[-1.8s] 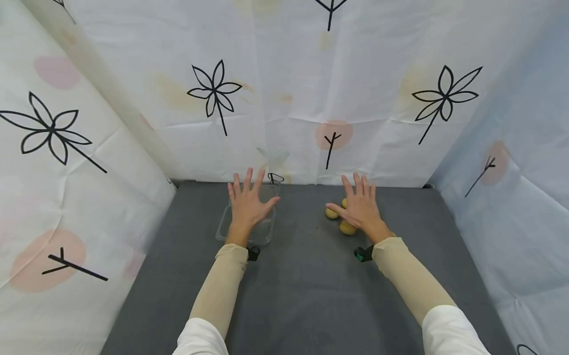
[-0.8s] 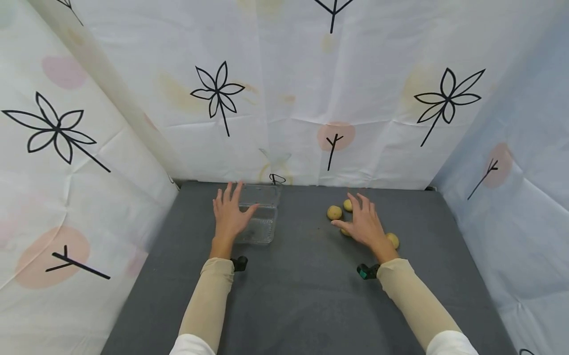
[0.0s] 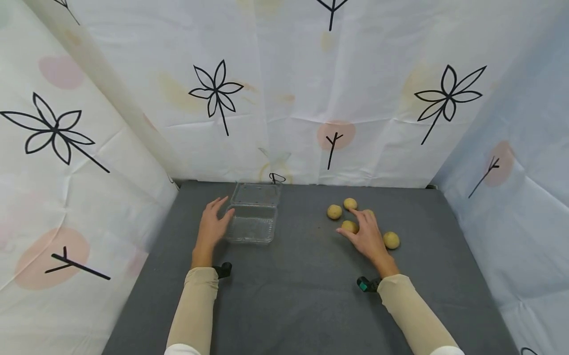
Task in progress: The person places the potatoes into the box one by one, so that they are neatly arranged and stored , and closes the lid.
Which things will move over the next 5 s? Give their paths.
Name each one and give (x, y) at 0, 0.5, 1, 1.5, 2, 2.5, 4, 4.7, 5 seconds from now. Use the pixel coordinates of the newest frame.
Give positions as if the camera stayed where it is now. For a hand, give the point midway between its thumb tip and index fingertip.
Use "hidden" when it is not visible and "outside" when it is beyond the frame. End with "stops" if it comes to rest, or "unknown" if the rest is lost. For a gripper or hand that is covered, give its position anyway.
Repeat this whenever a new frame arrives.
yellow potato: (349, 228) (349, 228) (349, 228) (350, 228) (350, 228) (349, 228) (339, 218) (324, 216) (320, 217)
left hand: (228, 203) (221, 208) (221, 216) (222, 221) (223, 221) stops
right hand: (344, 221) (347, 226) (346, 227) (348, 228) (347, 228) (347, 228) (336, 217) (322, 216) (317, 216)

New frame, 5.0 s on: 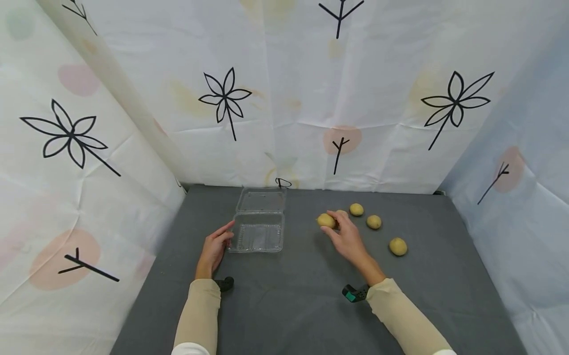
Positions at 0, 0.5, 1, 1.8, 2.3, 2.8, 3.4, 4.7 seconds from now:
yellow potato: (326, 221) (314, 221) (300, 220) (283, 226) (274, 226) (266, 222) (256, 227) (249, 227)
right hand: (323, 221) (311, 221) (298, 221) (278, 226) (270, 226) (262, 222) (251, 227) (244, 226)

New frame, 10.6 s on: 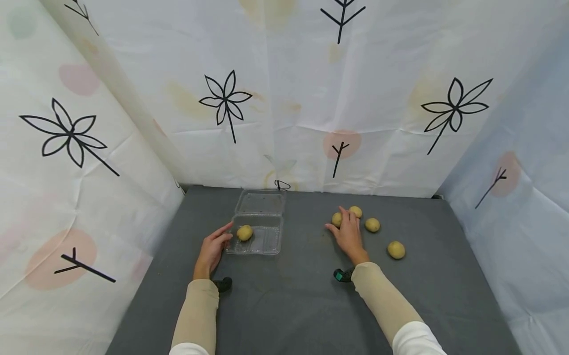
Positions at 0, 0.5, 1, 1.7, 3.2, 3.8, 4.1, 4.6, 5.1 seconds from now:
yellow potato: (338, 219) (338, 219) (339, 219) (327, 218) (283, 228) (265, 235) (260, 235) (253, 236) (249, 238)
right hand: (333, 217) (335, 217) (335, 218) (324, 217) (277, 230) (260, 237) (255, 236) (249, 235) (245, 237)

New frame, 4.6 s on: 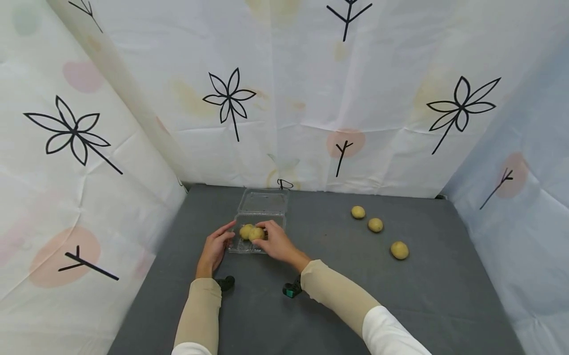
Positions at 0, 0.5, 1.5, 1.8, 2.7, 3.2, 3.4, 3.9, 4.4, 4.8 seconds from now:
yellow potato: (256, 235) (252, 237) (245, 242) stops
right hand: (252, 235) (248, 236) (246, 242) (246, 242) (252, 238) (264, 231) (269, 229) (278, 226) (289, 222) (295, 222)

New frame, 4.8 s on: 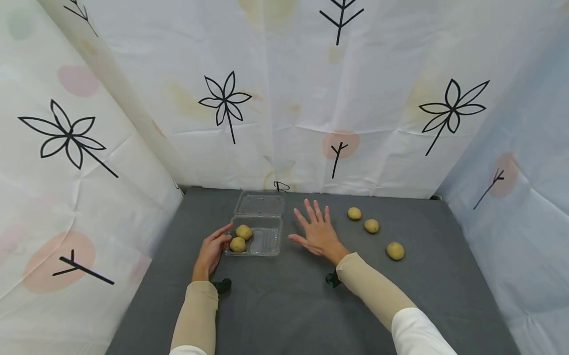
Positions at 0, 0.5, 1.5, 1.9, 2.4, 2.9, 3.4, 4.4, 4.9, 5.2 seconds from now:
yellow potato: (354, 213) (354, 213) (354, 213) (354, 213) (354, 213) (353, 213) (353, 213) (348, 211) (340, 211) (332, 213)

